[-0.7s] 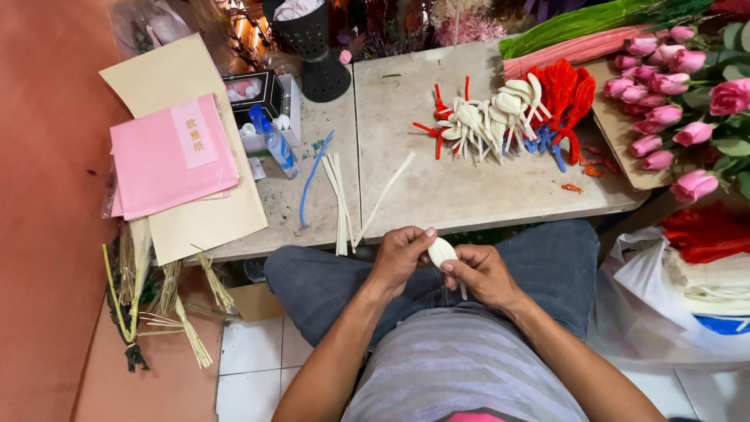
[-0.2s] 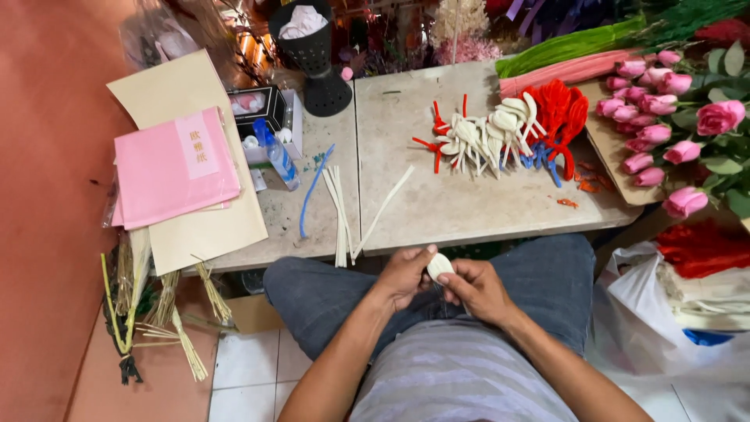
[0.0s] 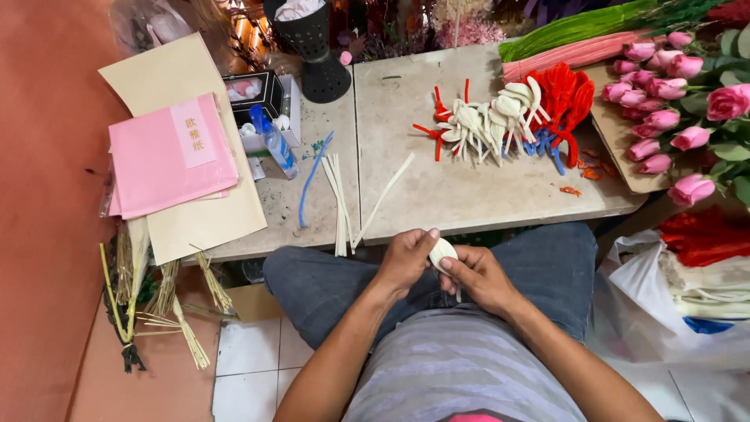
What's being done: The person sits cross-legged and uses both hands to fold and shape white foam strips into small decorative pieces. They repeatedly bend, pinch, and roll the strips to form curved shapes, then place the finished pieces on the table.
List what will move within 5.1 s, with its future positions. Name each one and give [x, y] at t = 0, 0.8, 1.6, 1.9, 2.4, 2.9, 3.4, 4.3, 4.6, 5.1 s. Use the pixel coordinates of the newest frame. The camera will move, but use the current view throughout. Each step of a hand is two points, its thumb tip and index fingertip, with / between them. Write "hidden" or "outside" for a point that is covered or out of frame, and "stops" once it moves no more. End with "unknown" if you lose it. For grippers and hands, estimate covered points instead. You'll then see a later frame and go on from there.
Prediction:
white pipe-cleaner petal with stem: [443, 254] [444, 257] [447, 250] [444, 245] [443, 248] [444, 239] [442, 242] [447, 248] [449, 239] [438, 225]
left hand: [436, 230]/[438, 247] [435, 226]/[454, 237] [448, 229]/[449, 241] [440, 224]/[438, 239] [446, 237]/[440, 241] [452, 247]/[441, 224] [438, 214]/[435, 228] [455, 254]/[445, 267] [458, 249]/[449, 264] [452, 238]/[444, 244]
right hand: [441, 260]/[442, 278] [443, 257]/[433, 269] [443, 266]/[437, 279] [441, 260]/[434, 272] [434, 271]/[429, 280] [437, 268]/[432, 269] [440, 262]/[429, 267] [438, 279]/[443, 286] [442, 266]/[446, 285] [434, 283]/[430, 255]

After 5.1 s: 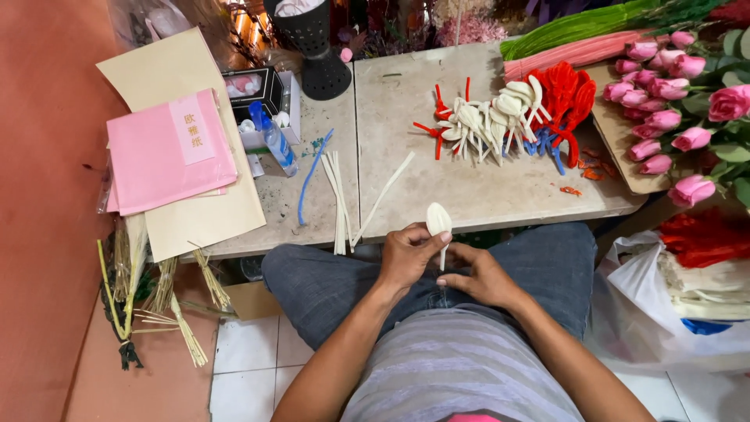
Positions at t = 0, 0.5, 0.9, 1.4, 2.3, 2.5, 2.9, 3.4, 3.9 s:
white pipe-cleaner petal with stem: [439, 224] [430, 233] [442, 230] [430, 227] [444, 238] [442, 243] [443, 246] [450, 253] [444, 244]
left hand: [453, 237]/[445, 243] [440, 232]/[432, 244] [450, 237]/[444, 248] [438, 231]/[433, 235] [441, 225]/[436, 223] [443, 222]/[441, 223] [441, 221]/[446, 225] [450, 229]/[451, 232] [438, 217]/[454, 222]
right hand: [434, 283]/[431, 254] [435, 267]/[436, 281] [444, 267]/[444, 272] [442, 262]/[434, 266] [446, 249]/[444, 262] [444, 253]/[442, 264] [446, 252]/[440, 259] [454, 247]/[454, 243] [446, 252]/[440, 256]

